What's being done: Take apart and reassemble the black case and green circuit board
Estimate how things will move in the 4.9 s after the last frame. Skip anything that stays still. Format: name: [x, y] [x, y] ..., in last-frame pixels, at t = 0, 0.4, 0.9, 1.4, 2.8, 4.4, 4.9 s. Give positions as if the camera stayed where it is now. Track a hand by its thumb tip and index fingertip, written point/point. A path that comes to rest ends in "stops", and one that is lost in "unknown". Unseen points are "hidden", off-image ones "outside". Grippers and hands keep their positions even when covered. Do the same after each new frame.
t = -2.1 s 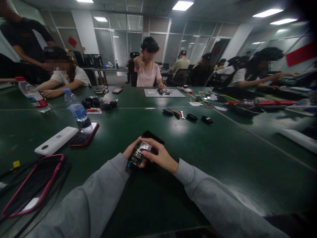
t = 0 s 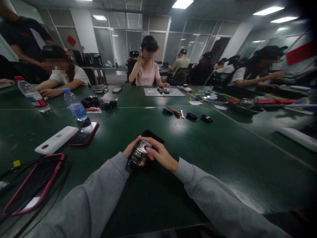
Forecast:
green circuit board: [139, 153] [139, 154] [140, 154] [140, 154] [140, 153] [129, 137] [131, 136]
left hand: [141, 136]/[151, 154] [141, 137]/[151, 155] [141, 137]/[151, 154] [141, 137]/[150, 158] [142, 136]/[151, 155] [121, 128]/[130, 129] [121, 126]/[131, 128]

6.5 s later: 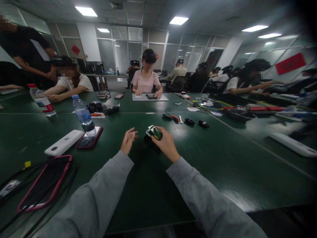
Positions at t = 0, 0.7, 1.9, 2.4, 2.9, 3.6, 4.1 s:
green circuit board: [154, 132] [152, 137] hidden hidden [203, 127] [141, 144] [140, 141]
black plastic case: [153, 141] [153, 141] hidden hidden [201, 130] [142, 148] [140, 143]
left hand: [133, 132]/[134, 129] [137, 134]/[137, 131] [137, 135]/[138, 132] [138, 135]/[139, 133] [138, 136]/[139, 134] [138, 137]/[135, 134] [141, 138]/[138, 136]

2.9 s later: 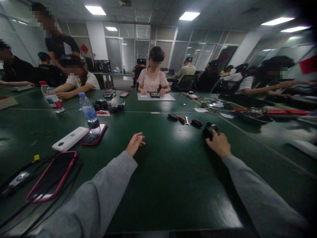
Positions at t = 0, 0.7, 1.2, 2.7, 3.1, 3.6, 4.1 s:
green circuit board: [212, 130] [145, 144] [144, 141] hidden hidden [139, 143] [139, 144]
black plastic case: [210, 133] [145, 149] [144, 144] [146, 146] [146, 146] [155, 137] hidden
left hand: [142, 136]/[142, 134] [142, 136]/[139, 133] [145, 138]/[142, 136] [138, 134]/[151, 140] [137, 134]/[149, 141] [132, 133]/[143, 136] [133, 133]/[143, 136]
right hand: [207, 137]/[212, 131] [148, 153]/[145, 140] [146, 153]/[148, 138] [148, 151]/[150, 138] [148, 152]/[149, 140] [159, 139]/[158, 132] unknown

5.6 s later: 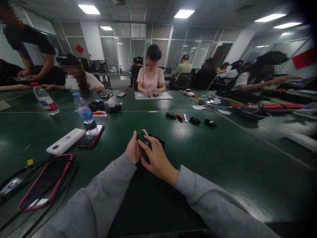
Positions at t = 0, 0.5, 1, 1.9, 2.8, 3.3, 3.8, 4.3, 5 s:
green circuit board: [144, 139] [154, 134] [155, 131] [151, 138] [234, 134] [249, 135] [249, 136] [162, 136] hidden
black plastic case: [156, 141] [156, 141] [156, 141] [156, 141] [228, 137] [245, 139] [245, 139] [161, 140] [137, 147]
left hand: [136, 130]/[148, 131] [140, 130]/[148, 128] [131, 129]/[135, 128] [132, 131]/[136, 131] [135, 134]/[140, 135] [136, 133]/[140, 135] [137, 134]/[140, 136] [137, 135]/[135, 132] [135, 133]/[145, 139]
right hand: [145, 155]/[138, 141] [154, 141]/[156, 129] [155, 135]/[158, 127] [152, 143]/[150, 134] [230, 134]/[238, 131] [243, 138]/[253, 137] [243, 140]/[257, 139] [165, 146]/[165, 136] [141, 158]/[137, 142]

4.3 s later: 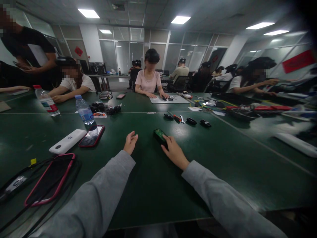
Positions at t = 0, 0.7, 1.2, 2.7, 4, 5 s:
green circuit board: [161, 136] hidden hidden [136, 144] [135, 146] [143, 141]
black plastic case: [160, 139] [139, 145] [142, 145] [150, 136] [153, 141] [153, 141]
left hand: [137, 135]/[135, 132] [136, 133]/[144, 138] [137, 134]/[144, 136] [129, 131]/[139, 134] [130, 132]/[142, 134] [134, 132]/[145, 132]
right hand: [163, 146]/[163, 136] [141, 156]/[138, 141] [142, 151]/[148, 135] [156, 136]/[151, 137] [153, 144]/[151, 140] [148, 148]/[144, 142]

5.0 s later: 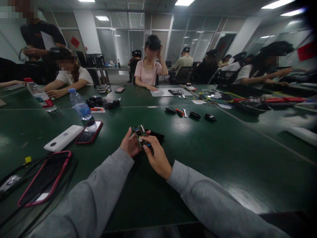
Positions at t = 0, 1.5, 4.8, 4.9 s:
green circuit board: [141, 138] [154, 129] hidden [227, 126]
black plastic case: [155, 138] [155, 138] hidden [225, 129]
left hand: [132, 128]/[144, 128] [133, 127]/[134, 128] [135, 130]/[137, 131] [135, 130]/[137, 132]
right hand: [146, 146]/[142, 139] [155, 134]/[156, 121] unknown

